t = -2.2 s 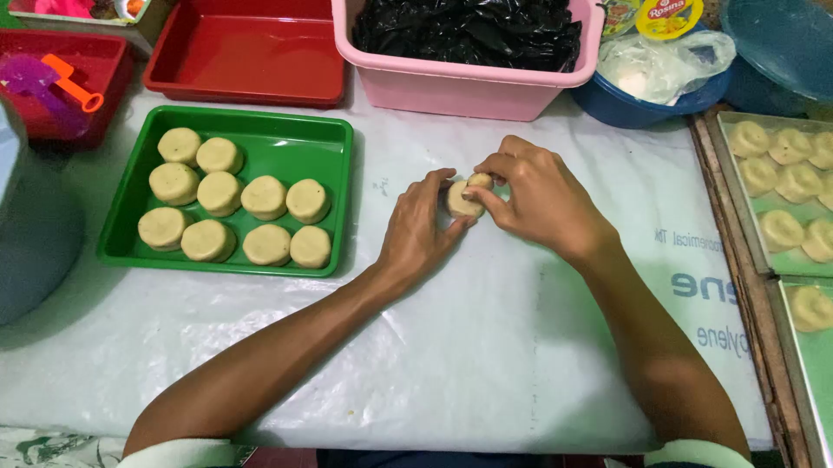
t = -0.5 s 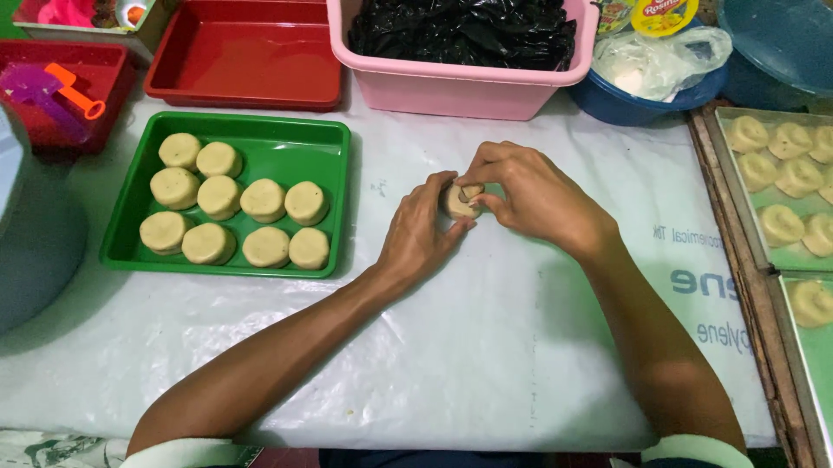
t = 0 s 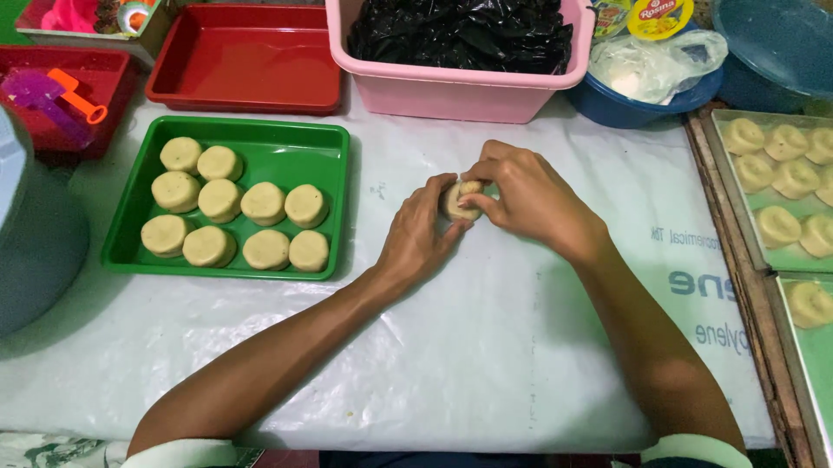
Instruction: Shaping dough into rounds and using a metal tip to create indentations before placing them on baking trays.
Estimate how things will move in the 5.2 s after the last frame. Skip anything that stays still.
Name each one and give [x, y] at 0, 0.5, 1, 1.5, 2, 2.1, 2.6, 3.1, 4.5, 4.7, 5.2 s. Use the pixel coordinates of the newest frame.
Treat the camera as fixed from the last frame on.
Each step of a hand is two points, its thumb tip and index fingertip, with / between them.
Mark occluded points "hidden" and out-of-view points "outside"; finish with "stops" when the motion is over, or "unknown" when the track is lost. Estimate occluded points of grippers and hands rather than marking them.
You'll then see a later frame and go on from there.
metal piping tip: [467, 191] [462, 193] [465, 197] [466, 196] [470, 192] [472, 188] [493, 185] [498, 215] [493, 244] stops
left hand: [462, 228]/[454, 183] [464, 228]/[453, 181] [464, 227]/[456, 181] [464, 228]/[454, 181] [465, 227]/[455, 182] [468, 228]/[462, 187] [477, 229]/[463, 204] [475, 228]/[463, 204] [456, 203]/[445, 176] [457, 193]/[439, 158] [459, 190]/[431, 150]
right hand: [470, 203]/[472, 187] [468, 208]/[469, 190] [470, 211]/[464, 196] [471, 211]/[467, 195] [469, 206]/[475, 186] [472, 201]/[478, 181] [496, 193]/[502, 172] [507, 222]/[512, 209] [476, 205]/[470, 190] [473, 201]/[464, 180] [472, 193]/[462, 171]

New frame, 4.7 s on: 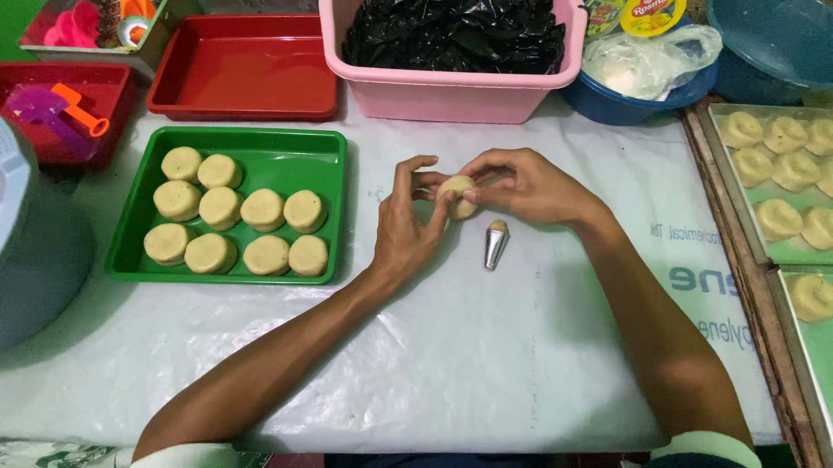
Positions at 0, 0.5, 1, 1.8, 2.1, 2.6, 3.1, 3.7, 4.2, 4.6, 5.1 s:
pale dough round: [457, 198] [456, 190] [661, 129] outside outside outside hidden hidden hidden hidden hidden
left hand: [452, 194]/[433, 160] [453, 191]/[425, 152] [493, 240]/[482, 200] [641, 417]/[662, 377] [640, 419]/[658, 379] [586, 386]/[599, 346] [507, 352]/[511, 334] [446, 284]/[448, 279] [441, 277]/[433, 283] [446, 282]/[442, 277] [448, 291]/[450, 272]
right hand: [468, 201]/[459, 181] [467, 194]/[456, 172] [692, 132]/[677, 96] outside outside outside [736, 222]/[741, 207] [303, 214]/[300, 199] [205, 198]/[204, 166] [210, 198]/[221, 177] [215, 191]/[212, 164]

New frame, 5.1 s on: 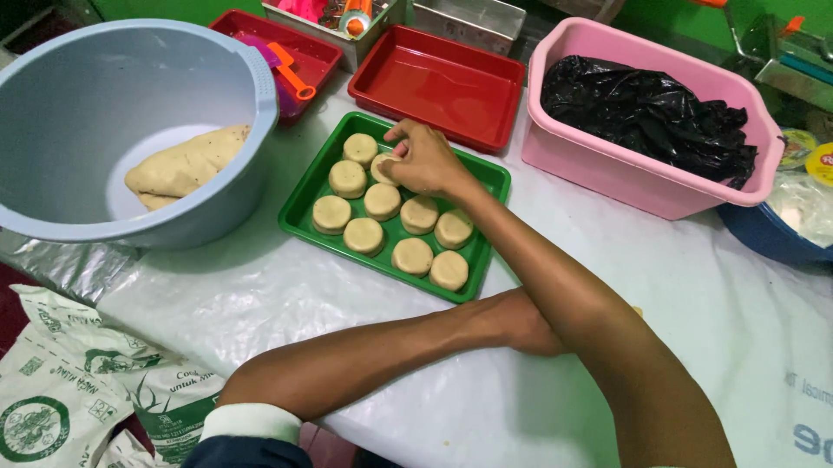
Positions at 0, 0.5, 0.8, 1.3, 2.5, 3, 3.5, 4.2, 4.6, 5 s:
metal piping tip: [636, 313] [636, 313] [636, 313] [636, 313] [630, 254] [608, 250] [605, 255] [593, 256] [587, 256] [583, 258]
pale dough round: [387, 168] [516, 182] [614, 234] [580, 262] [575, 262] stops
left hand: [577, 336]/[576, 317] [578, 331]/[581, 317] [577, 297]/[573, 286] [576, 283]/[575, 232] [570, 285]/[576, 232] stops
right hand: [385, 169]/[387, 144] [518, 175]/[511, 155] [621, 230]/[618, 209] [595, 264]/[587, 247] [652, 271]/[641, 241] [624, 261]/[615, 240] [622, 266]/[606, 249] [609, 265]/[599, 256] [604, 265]/[596, 257] [592, 269]/[592, 261]

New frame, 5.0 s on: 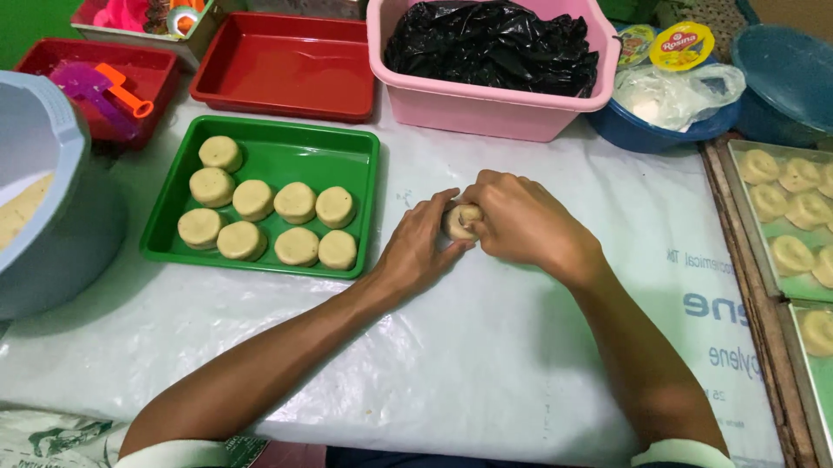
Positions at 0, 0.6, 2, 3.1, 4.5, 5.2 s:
metal piping tip: [469, 217] [465, 210] [522, 213] [522, 222] [513, 236] [511, 238]
left hand: [464, 246]/[457, 194] [465, 248]/[457, 195] [478, 252]/[468, 232] [478, 256]/[464, 232] [475, 253]/[464, 234] [498, 288]/[488, 220]
right hand: [477, 226]/[475, 218] [470, 218]/[481, 206] [526, 221]/[532, 207] [524, 234]/[534, 222] [522, 236]/[516, 231] [523, 229]/[519, 229]

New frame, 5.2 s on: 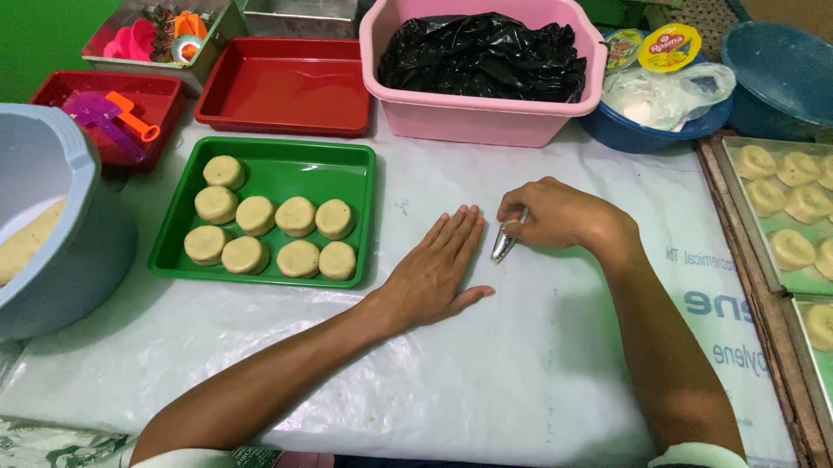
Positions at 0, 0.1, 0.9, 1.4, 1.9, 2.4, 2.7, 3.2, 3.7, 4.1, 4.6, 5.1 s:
pale dough round: hidden hidden [464, 227] [463, 233] [465, 223] [543, 178] [815, 225] outside outside outside outside outside
left hand: [493, 290]/[481, 222] [492, 291]/[480, 222] [455, 230]/[441, 190] [450, 234]/[445, 201] [457, 226]/[438, 183] [530, 204]/[499, 145] [670, 296]/[672, 227] [803, 460]/outside [826, 390]/outside [830, 387]/outside outside [811, 373]/[827, 383]
right hand: [516, 230]/[512, 230] [515, 230]/[513, 229] [478, 222]/[476, 219] [478, 224]/[476, 219] [480, 223]/[473, 211] [560, 184]/[546, 154] outside/[819, 187] outside outside outside outside outside

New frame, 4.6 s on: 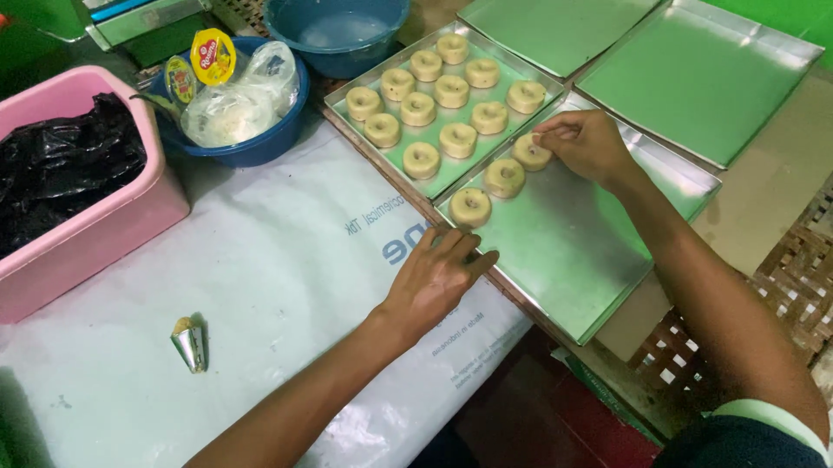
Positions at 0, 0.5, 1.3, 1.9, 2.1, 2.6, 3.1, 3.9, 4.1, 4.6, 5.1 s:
metal piping tip: [189, 343] [189, 343] [189, 343] [189, 343] [189, 343] [189, 343] [189, 343] [189, 343] [189, 343] [189, 343] [167, 341]
pale dough round: outside outside outside outside outside outside outside [4, 427] [97, 392] [108, 374] [119, 371]
left hand: [482, 257]/[492, 258] [474, 257]/[486, 256] [266, 450]/[273, 425] outside/[97, 463] outside outside outside outside [98, 466]/[76, 432] [136, 388]/[65, 366] [145, 384]/[98, 348]
right hand: [542, 144]/[536, 132] [542, 138]/[540, 123] [421, 191]/[406, 182] outside outside outside outside outside [101, 384]/[78, 363] [133, 354]/[159, 335] [154, 357]/[151, 328]

